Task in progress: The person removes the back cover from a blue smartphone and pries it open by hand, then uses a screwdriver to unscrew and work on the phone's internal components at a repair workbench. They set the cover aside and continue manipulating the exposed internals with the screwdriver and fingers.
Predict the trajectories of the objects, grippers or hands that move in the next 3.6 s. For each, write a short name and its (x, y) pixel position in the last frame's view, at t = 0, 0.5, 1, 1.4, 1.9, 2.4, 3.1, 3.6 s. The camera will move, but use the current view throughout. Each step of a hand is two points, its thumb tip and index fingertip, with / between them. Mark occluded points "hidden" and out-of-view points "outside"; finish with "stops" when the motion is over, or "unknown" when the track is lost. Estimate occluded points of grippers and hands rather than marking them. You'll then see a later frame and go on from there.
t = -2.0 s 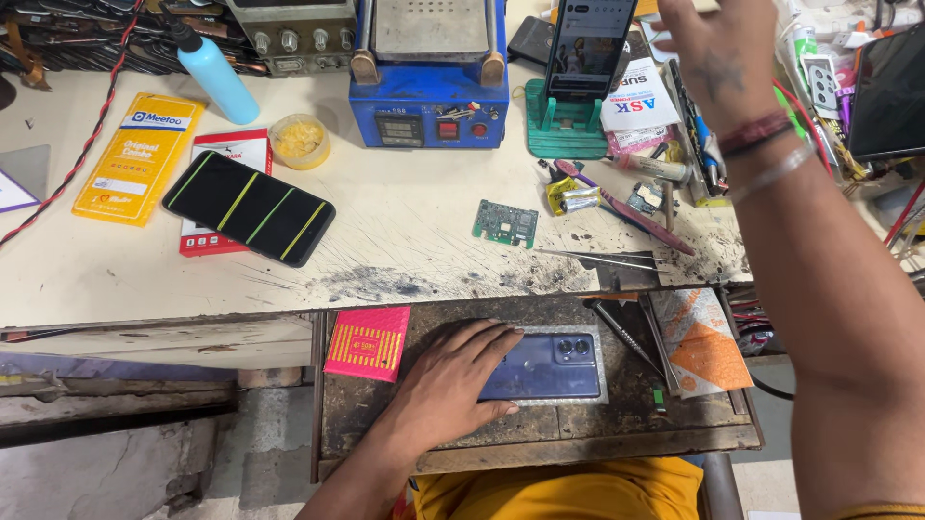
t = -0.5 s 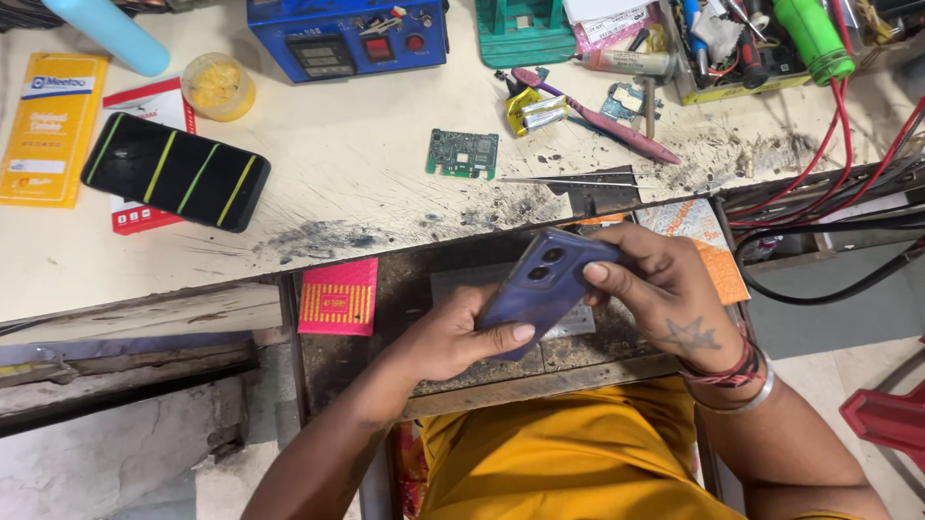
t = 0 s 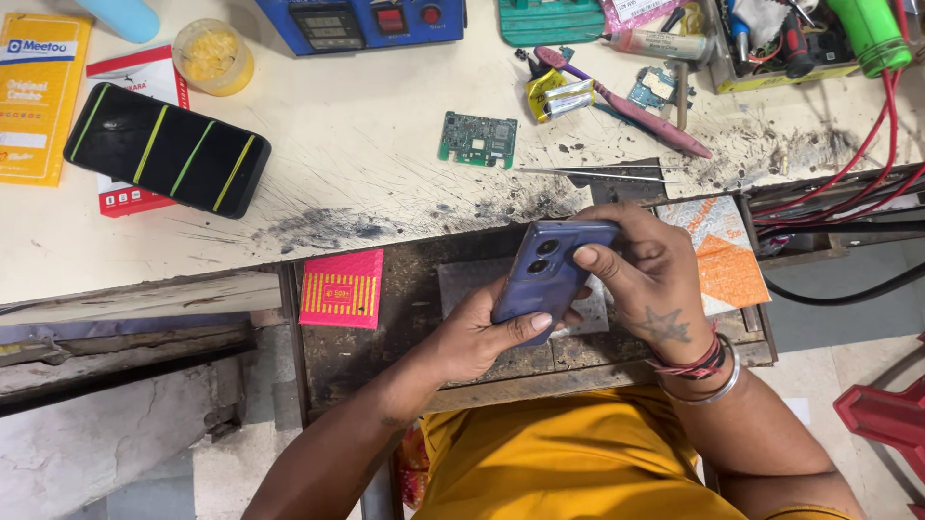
blue smartphone: (549, 282) (552, 288) (535, 283) (528, 278) (489, 253) (463, 248) (463, 253) (473, 263)
clear phone case: (549, 282) (552, 288) (535, 283) (534, 279) (556, 347) (580, 397) outside outside
blue phone back cover: (549, 282) (552, 288) (535, 283) (528, 278) (489, 253) (463, 248) (463, 253) (473, 263)
left hand: (548, 319)/(568, 280) (548, 326)/(568, 289) (539, 326)/(560, 292) (532, 312)/(548, 274) (443, 253)/(523, 236) (412, 243)/(494, 217) (422, 246)/(490, 220) (434, 255)/(502, 233)
right hand: (577, 253)/(577, 226) (559, 276)/(565, 213) (539, 278)/(538, 237) (534, 302)/(546, 208) (581, 339)/(605, 322) (643, 412)/(660, 390) outside outside

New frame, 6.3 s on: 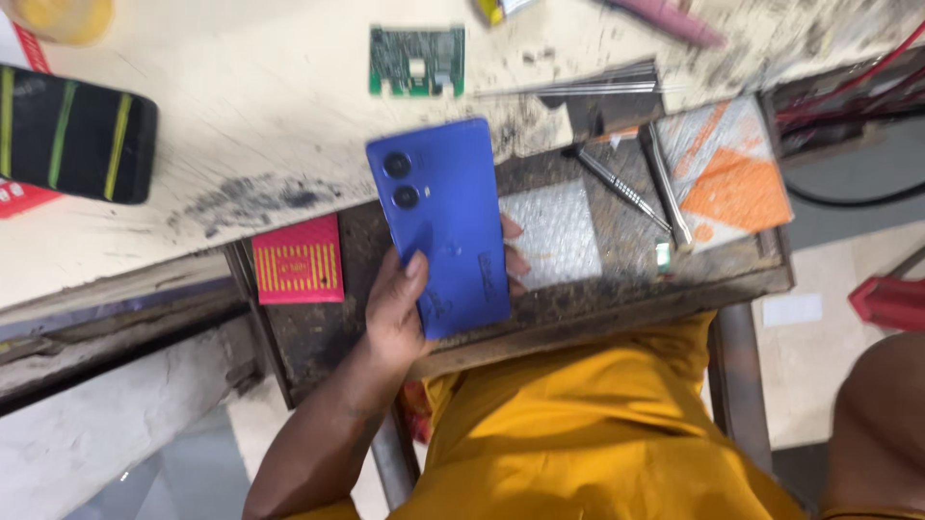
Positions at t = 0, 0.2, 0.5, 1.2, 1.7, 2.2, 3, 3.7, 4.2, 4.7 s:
blue smartphone: (441, 231) (453, 232) (478, 226) (510, 221) (504, 225) (501, 218) (536, 264) (522, 224) (535, 227) (516, 238)
blue phone back cover: (441, 231) (453, 232) (478, 226) (510, 225) (505, 229) (501, 224) (560, 257) (537, 269) (550, 278) (548, 254)
left hand: (414, 259)/(483, 211) (415, 247)/(492, 205) (424, 235)/(516, 193) (492, 249)/(508, 219) (484, 253)/(496, 217) (486, 248)/(498, 204) (499, 297)/(573, 237) (484, 259)/(545, 215) (498, 264)/(556, 220) (513, 304)/(544, 212)

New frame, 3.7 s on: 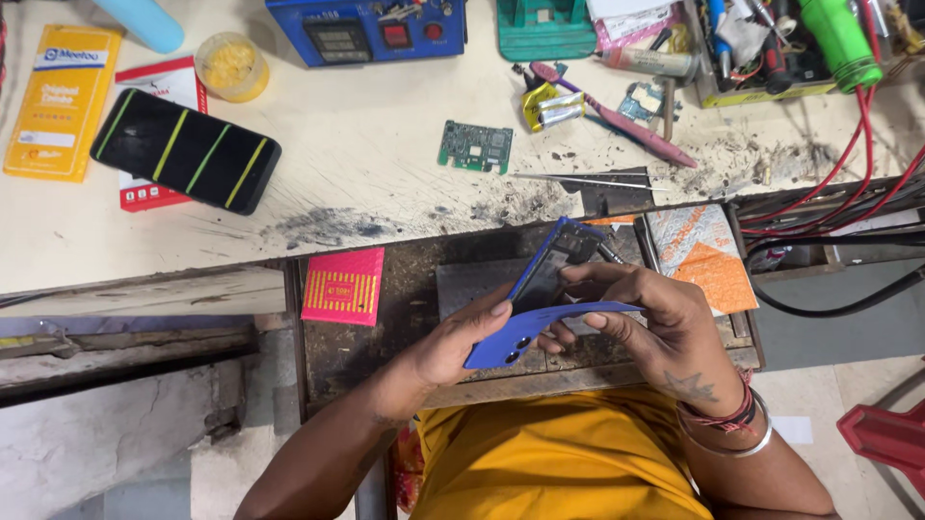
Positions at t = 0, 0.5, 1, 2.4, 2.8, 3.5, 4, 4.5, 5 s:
blue smartphone: (538, 282) (548, 286) (532, 292) (481, 287) (479, 286) (484, 289) (485, 287) (483, 295) (501, 306)
blue phone back cover: (546, 321) (556, 329) (555, 305) (505, 272) (506, 271) (524, 272) (560, 243) (583, 168) (384, 118)
left hand: (504, 305)/(556, 280) (516, 310)/(564, 285) (526, 343)/(555, 277) (529, 329)/(507, 243) (528, 329)/(510, 248) (528, 330)/(514, 257) (512, 327)/(502, 245) (464, 299)/(531, 251) (480, 317)/(552, 284)
right hand: (591, 320)/(610, 318) (610, 327)/(624, 326) (581, 336)/(617, 282) (550, 331)/(536, 298) (553, 329)/(538, 300) (563, 325)/(556, 300) (618, 300)/(607, 305) (655, 208)/(631, 210) (448, 86)/(441, 71)

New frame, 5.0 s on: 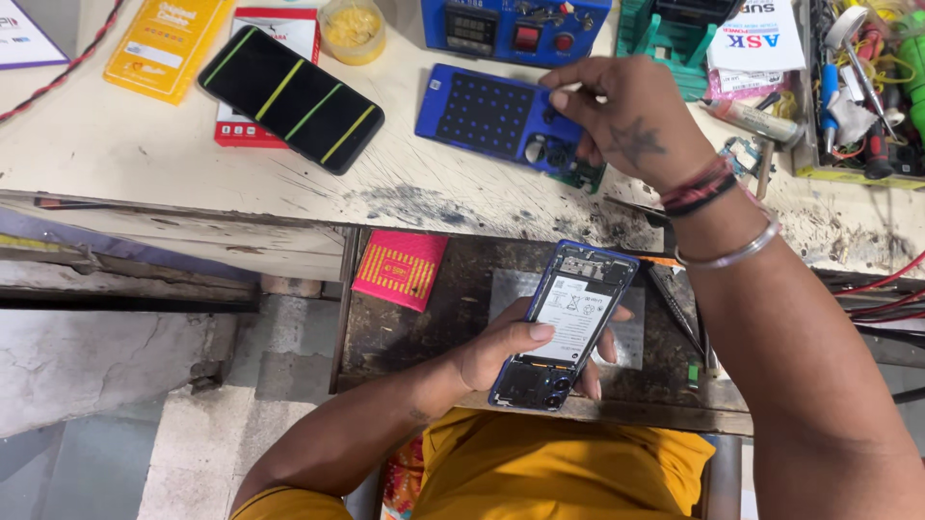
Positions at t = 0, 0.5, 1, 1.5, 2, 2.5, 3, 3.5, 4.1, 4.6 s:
blue smartphone: (564, 326) (568, 330) (563, 328) (553, 328) (536, 304) (554, 320) (564, 330) (583, 341) (558, 337) (561, 334)
green circuit board: (578, 170) (567, 169) (579, 158) (581, 168) (583, 163) (760, 129) (846, 123) (871, 129) stops
left hand: (546, 333)/(615, 316) (553, 333)/(618, 319) (548, 328)/(615, 312) (537, 324)/(596, 302) (520, 310)/(578, 289) (546, 315)/(597, 296) (561, 330)/(587, 315) (581, 348)/(596, 314) (575, 315)/(566, 284) (558, 373)/(580, 284)
right hand: (556, 102)/(551, 85) (582, 195)/(578, 160) (607, 181)/(557, 140) (596, 189)/(555, 141) (579, 170)/(556, 125) (767, 138)/(785, 100) (889, 97)/(921, 72) (682, 300)/(685, 250) (592, 344)/(599, 300) (593, 354)/(584, 299)

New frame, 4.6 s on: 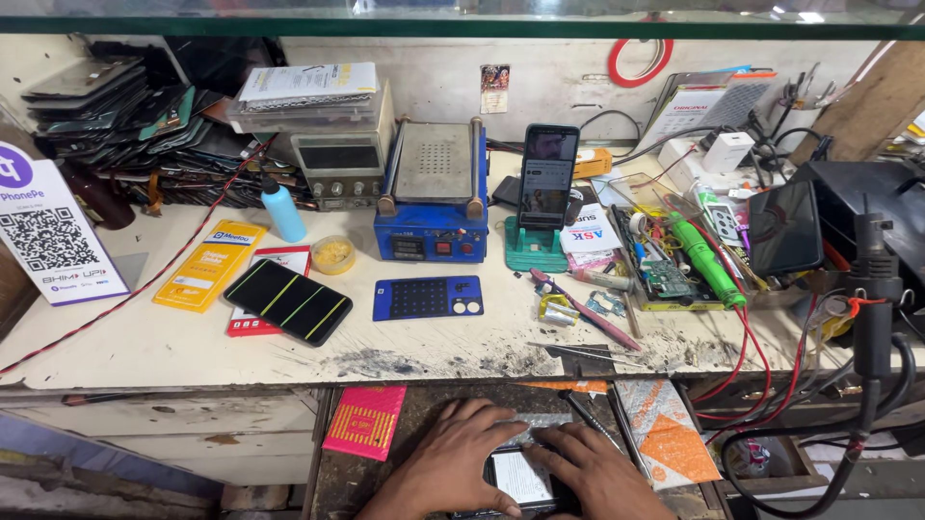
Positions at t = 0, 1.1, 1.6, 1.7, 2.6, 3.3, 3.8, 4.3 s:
blue smartphone: (513, 478) (512, 464) (512, 465) (514, 466) (518, 459) stops
black and silver screwdriver: (593, 420) (593, 420) (593, 420) (593, 420) (593, 420) (589, 442) (651, 475) (638, 491)
left hand: (514, 517)/(519, 426) (494, 516)/(491, 418) (479, 518)/(477, 421) (479, 516)/(479, 420) (481, 517)/(484, 426) outside/(483, 434) stops
right hand: (550, 500)/(530, 443) (536, 503)/(535, 432) (539, 507)/(541, 437) (540, 505)/(541, 438) (612, 430)/(613, 403) (601, 464)/(615, 453) (649, 488)/(640, 458) (646, 518)/(632, 482)

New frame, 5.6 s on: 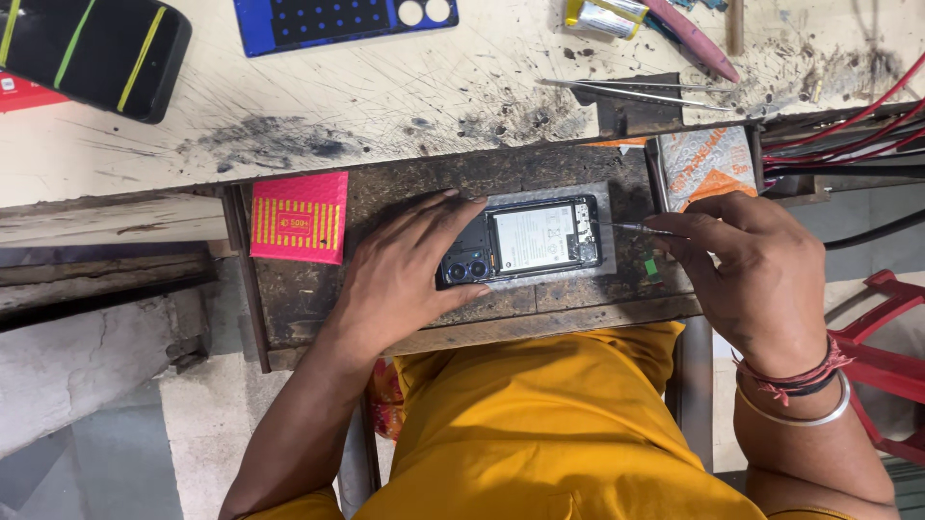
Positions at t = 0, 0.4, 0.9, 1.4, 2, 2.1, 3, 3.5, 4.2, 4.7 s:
black and silver screwdriver: (658, 231) (626, 228) (624, 228) (621, 228) (619, 228) (617, 228) (612, 227) hidden hidden hidden
left hand: (484, 295)/(474, 200) (480, 296)/(473, 199) (487, 296)/(476, 196) (487, 301)/(477, 200) (486, 273)/(473, 205) (487, 273)/(474, 206) (483, 273)/(471, 206) (483, 264)/(470, 202) (511, 258)/(504, 189) (548, 266)/(554, 178)
right hand: (667, 242)/(657, 222) (646, 244)/(640, 227) (643, 238)/(633, 223) (643, 240)/(635, 228) (647, 238)/(636, 225) (645, 240)/(636, 226) (660, 245)/(630, 230) (632, 244)/(615, 234) (604, 216)/(613, 207) (610, 220)/(611, 207)

